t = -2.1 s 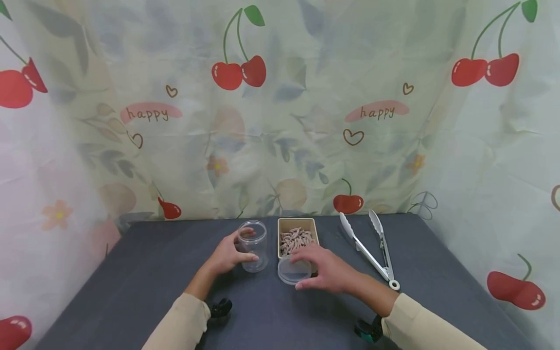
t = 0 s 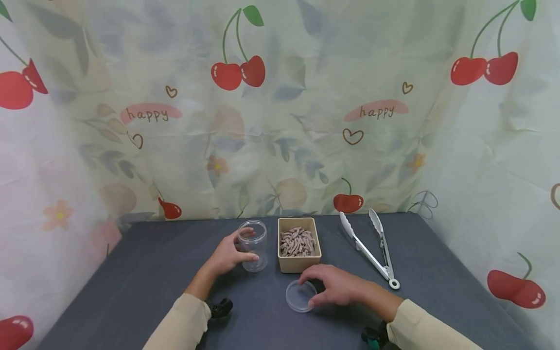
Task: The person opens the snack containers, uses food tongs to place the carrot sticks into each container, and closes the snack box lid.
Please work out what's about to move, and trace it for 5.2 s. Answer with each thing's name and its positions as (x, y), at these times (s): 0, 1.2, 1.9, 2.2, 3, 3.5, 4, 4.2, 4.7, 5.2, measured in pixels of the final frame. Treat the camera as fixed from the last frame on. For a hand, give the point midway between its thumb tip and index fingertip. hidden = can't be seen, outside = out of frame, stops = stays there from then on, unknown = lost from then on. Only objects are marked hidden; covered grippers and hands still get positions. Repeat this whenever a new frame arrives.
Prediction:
metal food tongs with white tips: (374, 249) (374, 249) (374, 249) (374, 248) (373, 249) (373, 249) (372, 248) (374, 246) (377, 243) (375, 234)
right hand: (303, 289) (334, 247) (352, 239) (355, 241) (369, 247) (372, 248) (372, 247) (376, 247) (387, 248) (389, 239)

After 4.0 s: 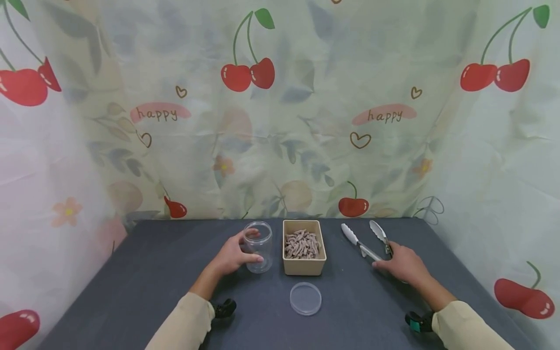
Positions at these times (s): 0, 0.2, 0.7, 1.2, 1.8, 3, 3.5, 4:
metal food tongs with white tips: (378, 252) (380, 250) (383, 248) (381, 238) (380, 212) (350, 224) (343, 231) (339, 232)
right hand: (377, 251) (381, 251) (392, 253) (395, 243) (395, 216) (369, 225) (361, 228) (354, 222)

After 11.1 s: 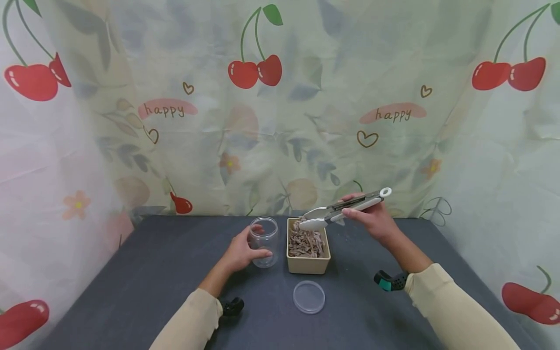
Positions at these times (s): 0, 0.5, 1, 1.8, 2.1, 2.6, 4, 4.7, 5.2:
metal food tongs with white tips: (342, 210) (337, 198) (323, 193) (305, 201) (304, 203) (301, 206) (328, 195) (341, 204) (341, 215)
bunch of pale purple snack sticks: (298, 225) (291, 212) (273, 207) (262, 217) (262, 219) (262, 223) (269, 261) stops
right hand: (340, 205) (338, 192) (324, 188) (308, 196) (306, 199) (300, 201) (328, 190) (340, 198) (339, 208)

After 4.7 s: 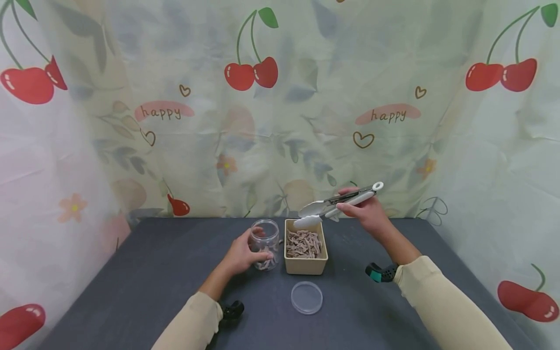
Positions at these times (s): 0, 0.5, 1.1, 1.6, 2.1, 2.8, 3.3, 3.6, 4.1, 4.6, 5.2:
metal food tongs with white tips: (338, 204) (338, 215) (330, 225) (330, 228) (329, 227) (325, 226) (325, 226) (328, 222) (336, 217) (337, 203) (330, 196)
bunch of pale purple snack sticks: hidden hidden hidden hidden hidden hidden (293, 241) (294, 238) (297, 233) (294, 217) (284, 210)
right hand: (336, 198) (336, 209) (329, 216) (328, 221) (328, 222) (324, 221) (323, 221) (326, 218) (333, 211) (337, 198) (329, 190)

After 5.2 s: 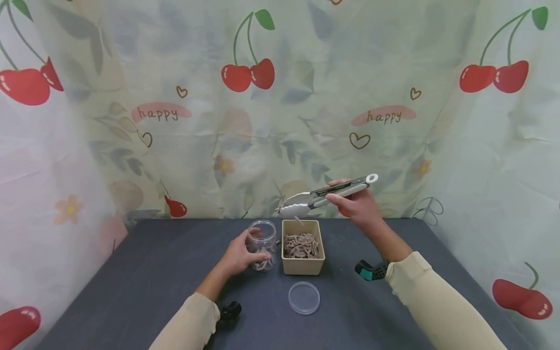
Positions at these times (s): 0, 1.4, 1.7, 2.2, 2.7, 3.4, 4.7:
metal food tongs with white tips: (326, 196) (288, 211) (289, 208) (294, 203) (313, 195) (334, 198) (328, 224)
bunch of pale purple snack sticks: (281, 210) (256, 234) hidden hidden hidden hidden hidden
right hand: (326, 190) (289, 204) (291, 202) (297, 197) (313, 189) (334, 192) (325, 217)

